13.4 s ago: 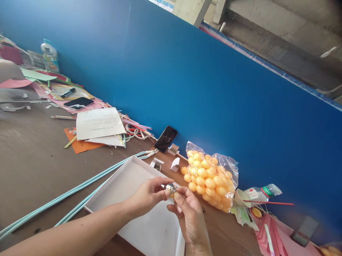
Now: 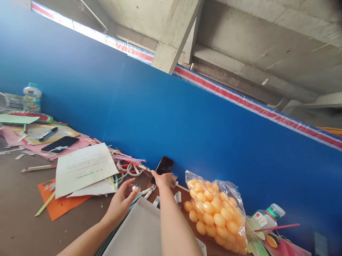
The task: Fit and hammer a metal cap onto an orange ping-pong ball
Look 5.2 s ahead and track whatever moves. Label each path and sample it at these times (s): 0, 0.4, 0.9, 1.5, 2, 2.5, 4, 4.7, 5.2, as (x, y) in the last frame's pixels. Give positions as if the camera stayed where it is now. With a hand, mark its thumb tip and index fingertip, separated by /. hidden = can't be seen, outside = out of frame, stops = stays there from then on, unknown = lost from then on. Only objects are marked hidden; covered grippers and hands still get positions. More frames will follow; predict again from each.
left hand: (139, 188)/(136, 179) (138, 188)/(136, 182) (138, 189)/(137, 184) (139, 191)/(138, 186) stops
right hand: (153, 171)/(172, 173) (157, 172)/(168, 173) (158, 173)/(166, 174) (161, 174)/(167, 174) (167, 169)/(169, 174) (166, 170)/(168, 175) (162, 173)/(165, 174) stops

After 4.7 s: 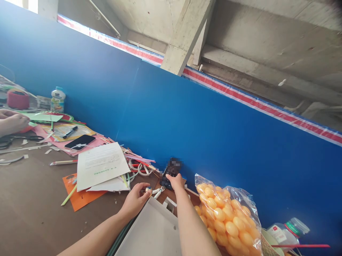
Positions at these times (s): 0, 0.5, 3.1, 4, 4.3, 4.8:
right hand: (171, 175)/(174, 176) (172, 176)/(174, 178) (174, 177)/(175, 178) (177, 179)/(179, 178) (179, 182)/(180, 179) (198, 219)/(196, 212)

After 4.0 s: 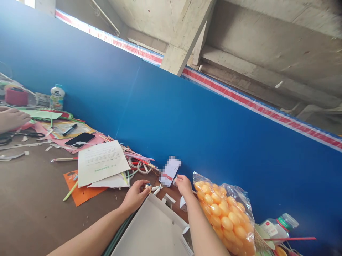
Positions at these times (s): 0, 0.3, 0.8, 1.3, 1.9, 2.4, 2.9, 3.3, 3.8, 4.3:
orange ping-pong ball with metal cap: (148, 187) (148, 187) (145, 186) (164, 194) (183, 224) (176, 228) (178, 230) (183, 233) (183, 241) (188, 244)
small silver metal piece: (188, 237) (188, 237) (188, 237) (188, 237) (183, 231) (188, 241) (191, 238) stops
left hand: (150, 187)/(149, 183) (149, 186)/(149, 183) (148, 185)/(146, 181) (168, 196)/(165, 185) (187, 227)/(184, 215) (182, 224)/(178, 219) (178, 222)/(178, 219) (187, 243)/(184, 223) (187, 252)/(185, 231) outside/(191, 234)
right hand: (176, 177)/(177, 176) (178, 180)/(178, 177) (195, 214)/(194, 208) (199, 239)/(194, 239) (192, 237)/(189, 243) (195, 234)/(194, 239) (199, 246)/(194, 251) (196, 252)/(190, 255) (195, 253)/(192, 255) (197, 250)/(194, 253)

